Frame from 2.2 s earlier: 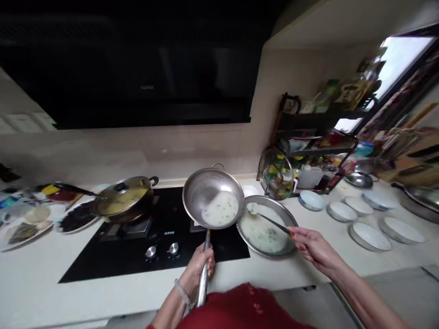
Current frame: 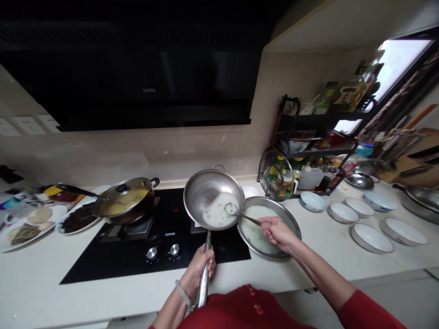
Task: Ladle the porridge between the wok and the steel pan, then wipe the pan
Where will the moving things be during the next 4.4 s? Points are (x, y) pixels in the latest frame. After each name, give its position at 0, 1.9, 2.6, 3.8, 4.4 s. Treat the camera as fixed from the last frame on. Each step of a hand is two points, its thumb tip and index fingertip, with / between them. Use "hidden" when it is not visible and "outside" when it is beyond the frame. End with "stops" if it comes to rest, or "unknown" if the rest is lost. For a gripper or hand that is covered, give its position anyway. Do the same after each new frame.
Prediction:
long-handled metal ladle: (244, 217) (243, 209) (246, 217) (286, 235) (244, 207)
right hand: (260, 225)/(257, 221) (255, 217)/(249, 216) (261, 225)/(257, 221) (304, 253)/(298, 245) (254, 222)/(249, 215)

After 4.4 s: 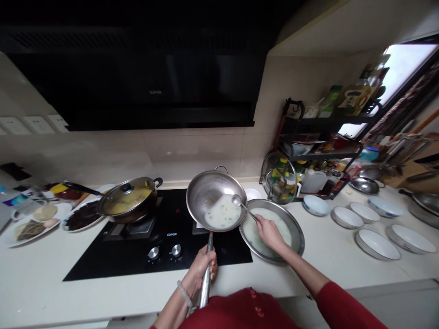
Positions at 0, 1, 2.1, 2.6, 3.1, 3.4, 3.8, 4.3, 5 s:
long-handled metal ladle: (246, 209) (246, 217) (287, 230) (252, 217) (241, 215) (243, 218) (245, 220) (269, 224) (288, 239)
right hand: (256, 224)/(251, 217) (259, 225)/(256, 222) (310, 268)/(298, 252) (267, 231)/(262, 224) (252, 224)/(248, 222) (257, 228)/(254, 224) (260, 229)/(257, 226) (291, 237)/(284, 232) (305, 260)/(298, 251)

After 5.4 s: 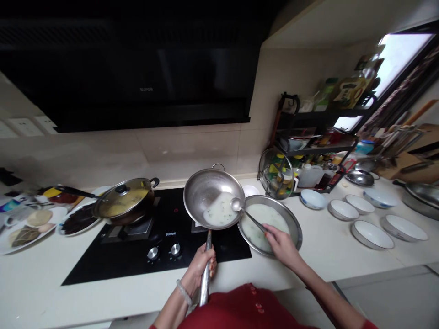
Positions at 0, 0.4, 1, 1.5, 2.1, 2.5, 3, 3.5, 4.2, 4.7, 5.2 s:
long-handled metal ladle: (250, 218) (236, 215) (241, 218) (261, 220) (287, 226) (263, 221) (235, 215) (239, 217) (268, 221) (280, 229) (254, 219)
right hand: (264, 230)/(257, 223) (250, 225)/(244, 221) (256, 227)/(253, 222) (280, 233)/(275, 227) (308, 263)/(297, 247) unknown

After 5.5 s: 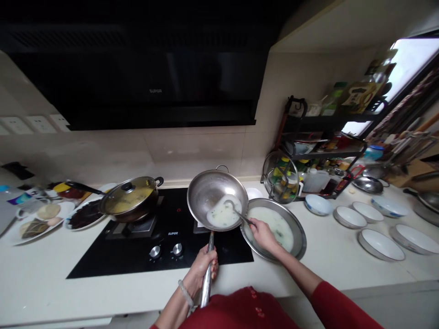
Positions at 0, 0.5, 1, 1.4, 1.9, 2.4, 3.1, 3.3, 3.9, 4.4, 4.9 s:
long-handled metal ladle: (239, 215) (243, 216) (249, 220) (276, 228) (292, 230) (270, 223) (241, 214) (243, 217) (279, 228) (283, 227) (242, 215)
right hand: (251, 225)/(246, 220) (256, 226)/(253, 222) (264, 231)/(261, 226) (293, 243)/(287, 237) (312, 263)/(304, 250) unknown

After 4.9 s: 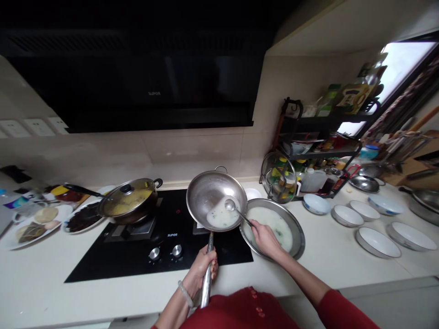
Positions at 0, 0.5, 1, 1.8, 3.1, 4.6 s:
long-handled metal ladle: (241, 215) (239, 219) (244, 221) (288, 227) hidden (286, 231)
right hand: (252, 231)/(246, 223) (253, 228)/(249, 224) (260, 231)/(255, 227) (308, 258)/(299, 245) unknown

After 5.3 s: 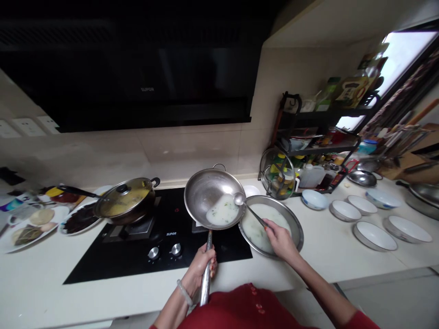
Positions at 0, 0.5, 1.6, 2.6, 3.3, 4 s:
long-handled metal ladle: (252, 212) (242, 211) (273, 226) (249, 212) (239, 213) (254, 221)
right hand: (266, 226)/(260, 219) (253, 217)/(247, 215) (291, 239)/(285, 233) (262, 225)/(258, 219) (252, 221)/(249, 217) (271, 232)/(267, 227)

